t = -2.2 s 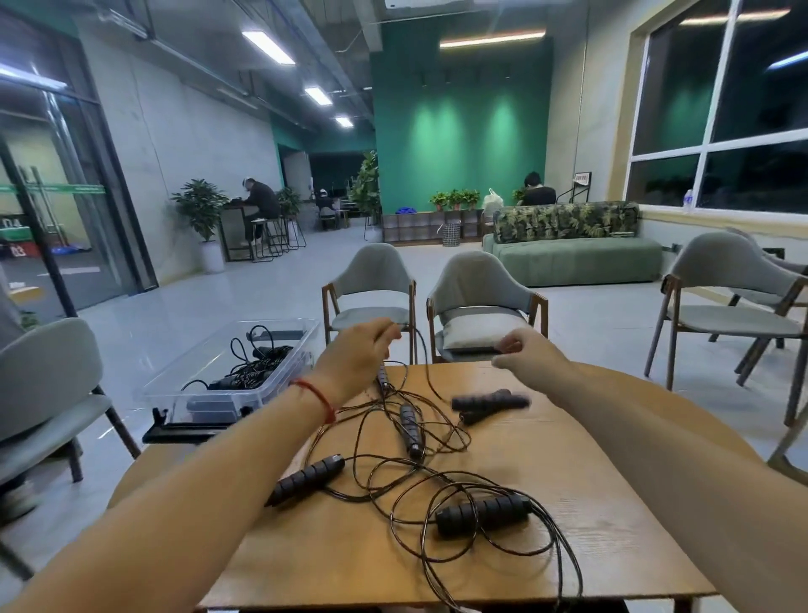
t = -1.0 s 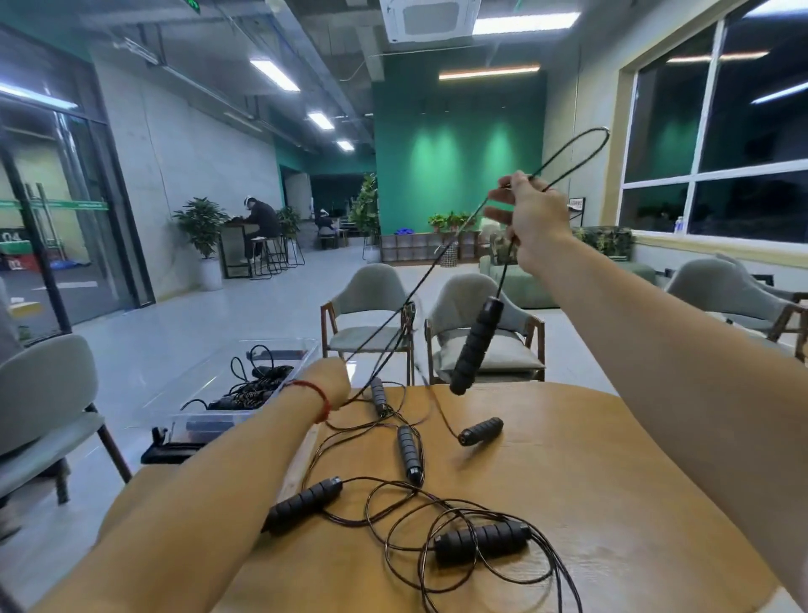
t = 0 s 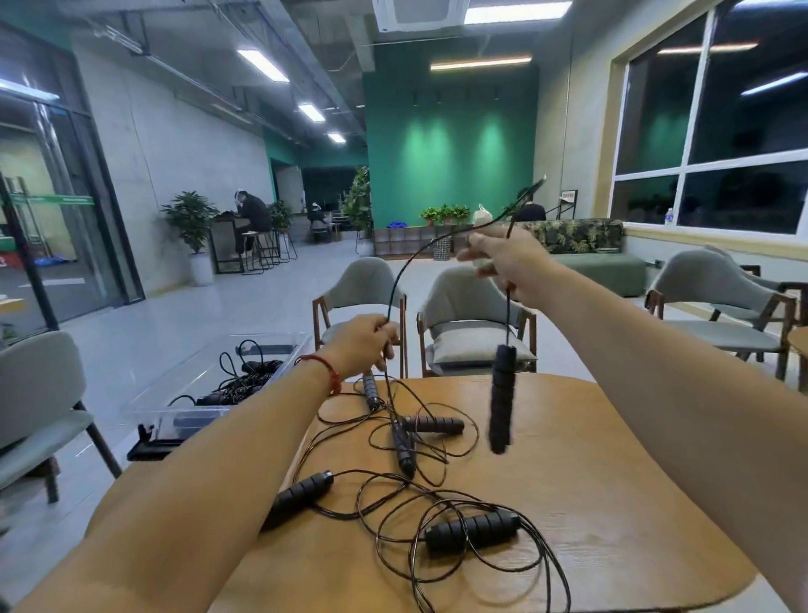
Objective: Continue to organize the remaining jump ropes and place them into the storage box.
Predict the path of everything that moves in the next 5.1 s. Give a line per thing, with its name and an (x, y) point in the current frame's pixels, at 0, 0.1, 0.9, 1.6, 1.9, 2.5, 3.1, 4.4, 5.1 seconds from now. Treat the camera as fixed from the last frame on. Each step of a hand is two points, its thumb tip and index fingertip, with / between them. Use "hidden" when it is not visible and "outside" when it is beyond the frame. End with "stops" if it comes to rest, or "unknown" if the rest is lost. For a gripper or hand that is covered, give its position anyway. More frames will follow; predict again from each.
black jump rope with foam handles: (436, 243) (510, 324) (443, 351) (409, 296) (410, 316) (400, 330) (408, 297) (425, 339) (419, 347)
left hand: (392, 326)/(397, 341) (383, 290)/(391, 302) (424, 290)/(419, 301) (321, 288)/(335, 284) (308, 323)/(313, 322) (388, 305)/(387, 304) (384, 266)/(392, 262) (357, 217)/(360, 225) (400, 282)/(395, 291)
right hand: (474, 235)/(468, 243) (467, 273)/(468, 283) (432, 223)/(415, 248) (526, 213)/(508, 243) (533, 252)/(533, 272) (443, 320)/(464, 300) (416, 273)/(424, 284) (417, 289)/(419, 302) (415, 252)/(412, 264)

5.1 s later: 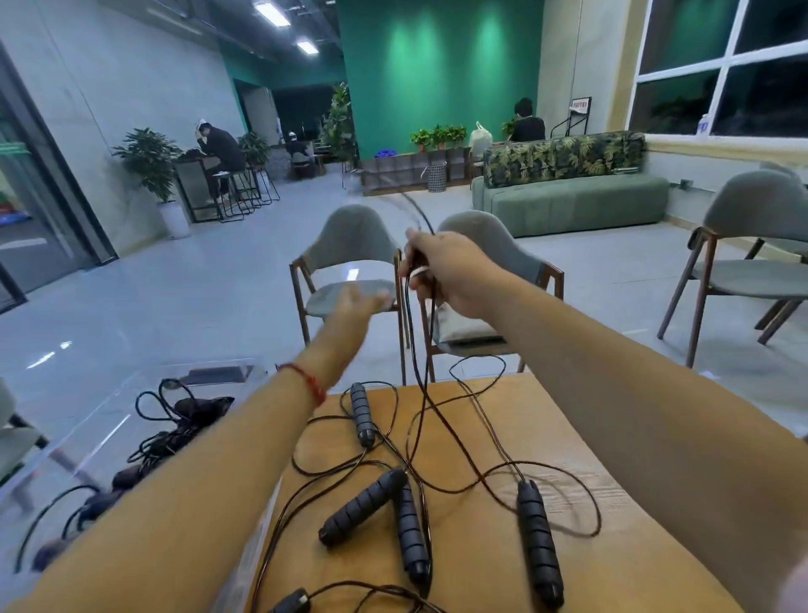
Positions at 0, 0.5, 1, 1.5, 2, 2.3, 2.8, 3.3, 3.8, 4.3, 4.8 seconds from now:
black jump rope with foam handles: (425, 392) (440, 403) (450, 461) (462, 512) (466, 427) (455, 396) (469, 231) (468, 258) (478, 270) (457, 331) (432, 358)
left hand: (388, 285)/(381, 291) (415, 314)/(427, 332) (401, 406)/(407, 395) (456, 482)/(416, 454) (455, 402)/(454, 420) (422, 390)/(439, 385) (376, 578)/(384, 532) (411, 415)/(392, 437) (359, 330)/(349, 295) (421, 324)/(438, 339) (421, 340)/(432, 334)
right hand: (410, 231)/(406, 255) (425, 250)/(444, 265) (462, 301)/(463, 318) (518, 495)/(561, 492) (462, 389)/(460, 401) (424, 367)/(434, 364) (457, 195)/(449, 203) (448, 225)/(440, 236) (464, 235)/(465, 229) (438, 300)/(439, 300) (423, 331)/(425, 323)

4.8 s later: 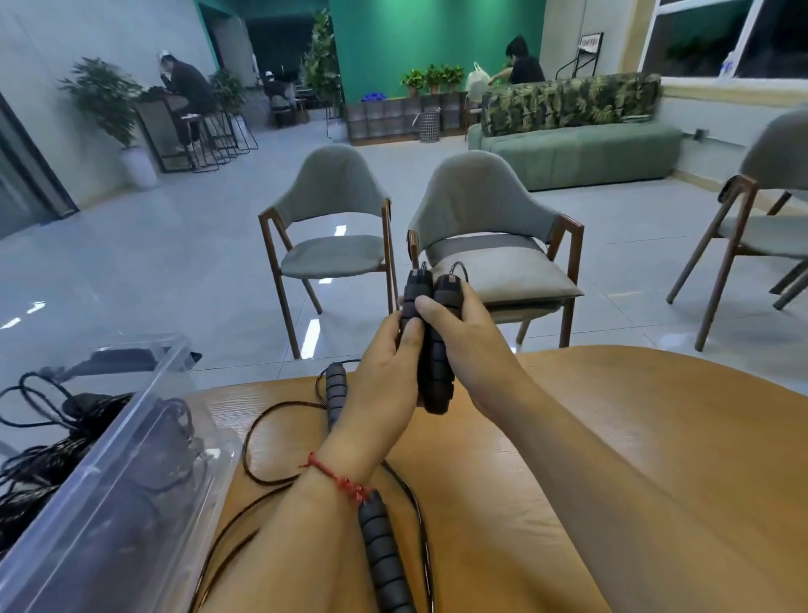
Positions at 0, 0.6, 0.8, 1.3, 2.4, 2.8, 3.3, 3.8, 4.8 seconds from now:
black jump rope with foam handles: (432, 339) (429, 352) (430, 339) (414, 337) (337, 300) (337, 327) (460, 403) (495, 421) (405, 350)
left hand: (416, 313)/(432, 305) (418, 339)/(430, 326) (448, 372)/(431, 314) (431, 368)/(386, 313) (369, 345)/(362, 322) (372, 322)/(332, 291) (449, 374)/(467, 426) (494, 457)/(476, 374) (437, 375)/(394, 338)
right hand: (418, 299)/(422, 287) (419, 298)/(417, 295) (431, 294)/(426, 288) (403, 302)/(402, 292) (369, 363)/(390, 415) (433, 352)/(455, 362) (459, 354)/(475, 349) (436, 377)/(451, 368) (417, 374)/(443, 393)

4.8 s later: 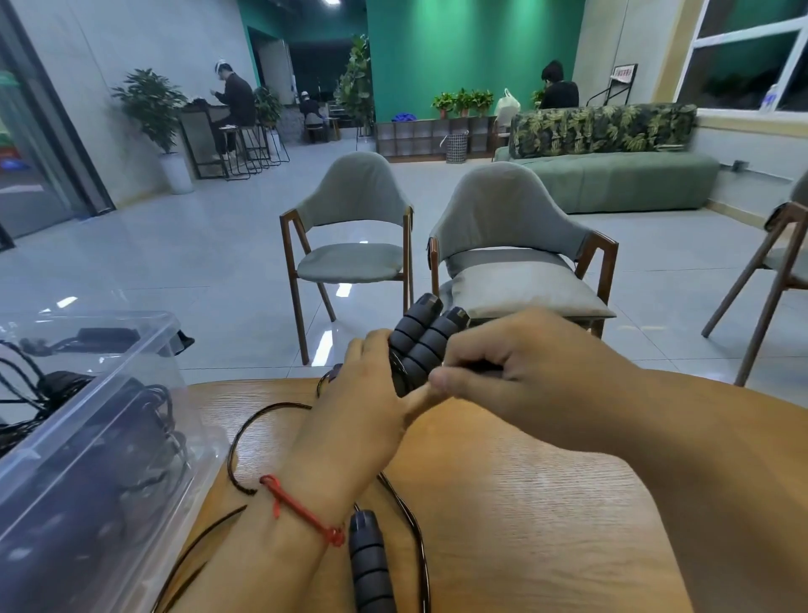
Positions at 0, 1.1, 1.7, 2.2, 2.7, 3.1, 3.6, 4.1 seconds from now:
black jump rope with foam handles: (419, 348) (472, 340) (399, 328) (502, 427) (365, 296) (408, 343) (469, 401) (371, 299)
left hand: (455, 380)/(408, 336) (485, 393)/(462, 310) (425, 356)/(373, 294) (494, 474)/(502, 381) (393, 322)/(352, 270) (437, 365)/(406, 301) (486, 443)/(481, 351) (403, 321)/(354, 260)
right hand: (432, 373)/(462, 400) (456, 363)/(438, 349) (436, 350)/(447, 374) (487, 339)/(502, 342) (434, 333)/(434, 365) (432, 353)/(440, 374) (482, 340)/(498, 344) (437, 325)/(432, 342)

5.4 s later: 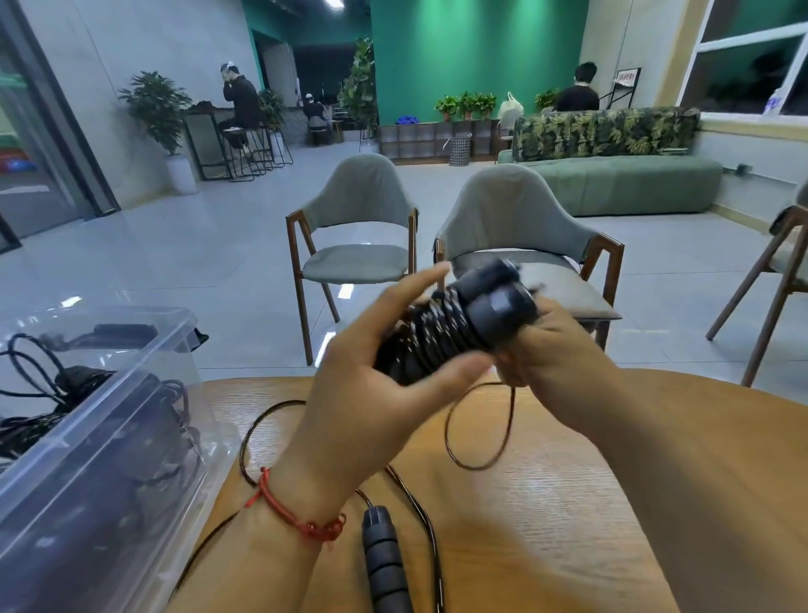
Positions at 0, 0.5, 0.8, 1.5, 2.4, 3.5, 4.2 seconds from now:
black jump rope with foam handles: (448, 326) (409, 300) (421, 295) (441, 355) (467, 360) (213, 321) outside
left hand: (476, 368)/(444, 272) (404, 316)/(399, 268) (435, 338)/(380, 256) (434, 383)/(434, 314) (437, 394)/(452, 333) (174, 240)/(182, 197) outside
right hand: (471, 319)/(464, 331) (421, 357)/(413, 363) (444, 352)/(421, 338) (481, 315)/(464, 303) (475, 398)/(455, 336) (247, 259)/(262, 256) outside

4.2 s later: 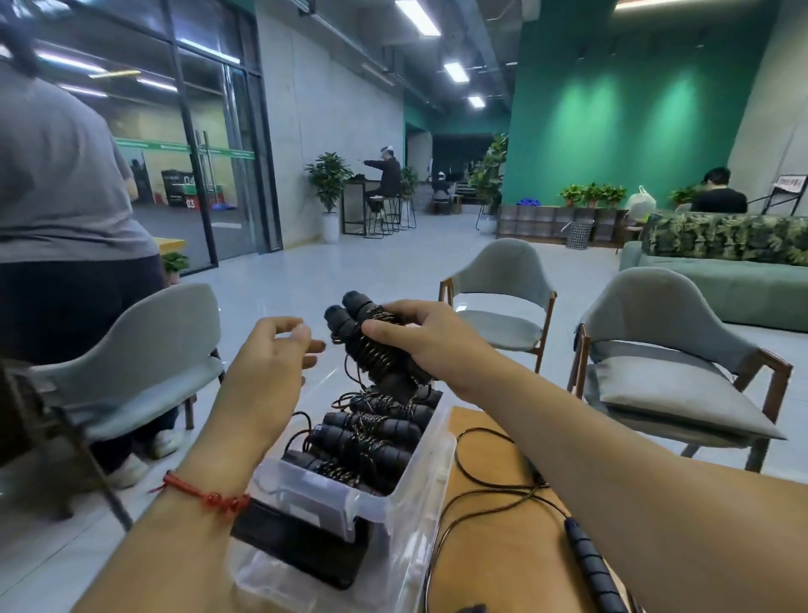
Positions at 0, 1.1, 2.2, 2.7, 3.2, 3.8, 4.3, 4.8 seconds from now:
black jump rope with foam handles: (376, 348) (386, 382) (378, 370) (384, 380) stops
black jump rope with foam handles: (473, 608) (473, 608) (473, 608) (473, 608) (473, 608) (473, 608) outside outside
left hand: (302, 326)/(310, 325) (325, 411)/(340, 383) (340, 416)/(360, 428) (343, 390)/(365, 387) (517, 523)/(519, 519) outside/(526, 591) outside outside
right hand: (365, 324)/(369, 316) (363, 358)/(355, 345) (391, 387)/(368, 352) (422, 363)/(404, 341) (574, 457)/(577, 459) outside outside outside

